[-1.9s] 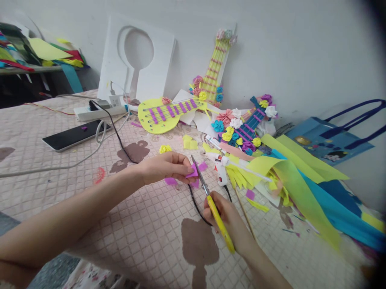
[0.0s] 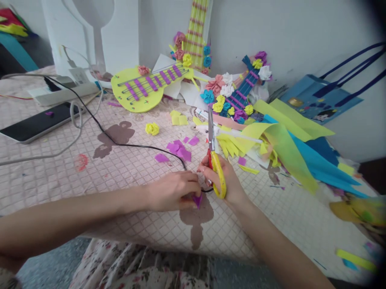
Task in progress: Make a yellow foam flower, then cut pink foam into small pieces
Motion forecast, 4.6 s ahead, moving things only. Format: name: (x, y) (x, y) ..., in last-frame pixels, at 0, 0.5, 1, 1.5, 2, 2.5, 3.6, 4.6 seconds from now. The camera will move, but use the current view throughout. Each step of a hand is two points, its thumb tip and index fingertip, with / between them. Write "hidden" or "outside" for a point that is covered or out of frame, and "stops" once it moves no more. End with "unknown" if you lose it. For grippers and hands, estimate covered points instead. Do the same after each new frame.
small pink foam piece: (197, 200) (201, 201) (193, 165) stops
left hand: (196, 203)/(199, 200) (203, 198)/(203, 203) (196, 168)/(192, 165) (195, 157)/(190, 167) (199, 165)/(190, 172) (196, 167)/(190, 173) (198, 168)/(190, 174) (195, 167)/(190, 171)

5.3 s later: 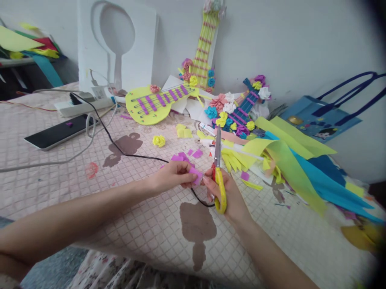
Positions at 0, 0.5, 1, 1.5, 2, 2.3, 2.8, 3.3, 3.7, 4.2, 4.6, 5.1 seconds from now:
yellow and red handled scissors: (217, 168) (213, 169) (206, 176) stops
small pink foam piece: (196, 176) (195, 181) (185, 157) (183, 152) stops
left hand: (200, 179)/(194, 182) (202, 184)/(194, 186) (191, 154)/(185, 158) (188, 150)/(182, 154) (187, 149)/(183, 153) (187, 149)/(183, 154) (187, 149)/(183, 153) (186, 147)/(184, 152) (186, 146)/(184, 151) (186, 145)/(181, 150) (186, 146)/(182, 151) (186, 148)/(180, 152)
right hand: (203, 179)/(208, 177) (200, 180)/(206, 179) (198, 187)/(205, 189) (195, 188)/(201, 190) (197, 190)/(202, 190) stops

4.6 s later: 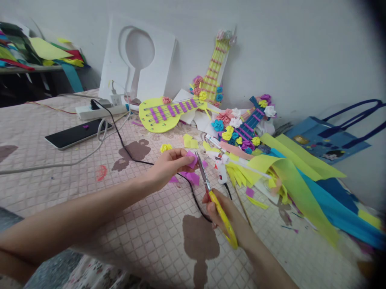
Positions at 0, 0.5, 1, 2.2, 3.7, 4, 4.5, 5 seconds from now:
yellow and red handled scissors: (209, 190) (210, 191) (211, 191) (211, 191) (212, 192) (214, 187) (223, 184) (224, 183)
small pink foam piece: (192, 159) (191, 161) (191, 161) (191, 162) (191, 161) (194, 165) (204, 189) (200, 180)
left hand: (195, 158)/(190, 162) (195, 160)/(189, 163) (195, 160)/(189, 163) (196, 161)/(190, 163) (195, 161)/(188, 162) (198, 166)/(191, 168) (209, 191)/(202, 192) (206, 181)/(199, 183)
right hand: (202, 203)/(206, 206) (202, 203)/(209, 206) (207, 208)/(210, 206) (207, 207)/(211, 207) (205, 204)/(213, 210) (210, 200)/(209, 204) (205, 195)/(212, 197) (217, 190)/(213, 196)

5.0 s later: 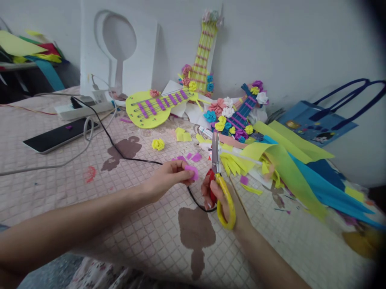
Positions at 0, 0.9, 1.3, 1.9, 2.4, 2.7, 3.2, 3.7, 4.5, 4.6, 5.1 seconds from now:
yellow and red handled scissors: (216, 173) (203, 184) (203, 184) (203, 181) (216, 175) (217, 173) (216, 173) (213, 175) (217, 173) (221, 171) (216, 173)
small pink foam piece: (191, 173) (182, 158) (181, 158) (182, 158) (196, 183) (196, 185) stops
left hand: (197, 173)/(191, 176) (187, 157)/(181, 160) (186, 156)/(181, 160) (187, 156)/(181, 160) (201, 187)/(195, 187) (189, 169)/(190, 177) (197, 171)/(197, 172) (200, 185)/(197, 179) (201, 188)/(199, 188) (201, 188)/(199, 183) (197, 189)/(200, 174)
right hand: (209, 181)/(206, 187) (195, 196)/(204, 199) (196, 195)/(204, 199) (194, 194)/(201, 196) (199, 189)/(208, 185) (202, 189)/(207, 185) (202, 193)/(206, 188) (200, 192)/(205, 187) (204, 184)/(207, 185) (208, 182)/(209, 183) (200, 190)/(206, 187)

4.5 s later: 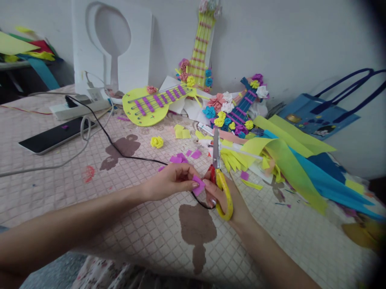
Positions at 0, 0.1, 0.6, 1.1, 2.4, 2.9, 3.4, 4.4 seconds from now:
yellow and red handled scissors: (217, 169) (221, 167) (216, 170) (214, 168) (219, 172) (207, 178) (205, 181) (205, 181)
small pink foam piece: (198, 185) (198, 185) (197, 184) (197, 187) (193, 177) (182, 155) stops
left hand: (201, 185)/(199, 185) (200, 185)/(199, 180) (197, 186)/(200, 171) (199, 187)/(201, 172) (198, 178)/(192, 179) (187, 153)/(182, 156) stops
right hand: (204, 181)/(207, 182) (207, 178)/(209, 179) (200, 187)/(206, 183) (200, 187)/(204, 181) (206, 182)/(210, 180) (199, 189)/(201, 189) (198, 191)/(201, 193) (197, 192)/(203, 195)

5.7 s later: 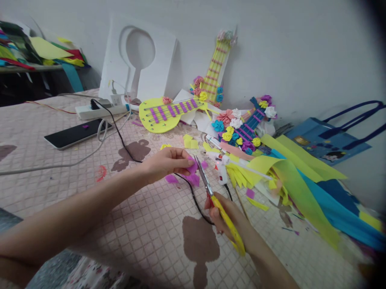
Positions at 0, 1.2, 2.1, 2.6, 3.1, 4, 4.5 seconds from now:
yellow and red handled scissors: (211, 195) (212, 193) (228, 184) (215, 190) (212, 193) stops
small pink foam piece: (191, 166) (193, 171) (203, 193) (196, 167) stops
left hand: (196, 164)/(190, 165) (197, 170)/(192, 171) (210, 199)/(202, 197) (201, 169)/(197, 170) (200, 167)/(196, 168) stops
right hand: (205, 208)/(209, 212) (208, 204)/(209, 210) (210, 195)/(216, 195) (213, 198)/(209, 206) (204, 202)/(205, 208) stops

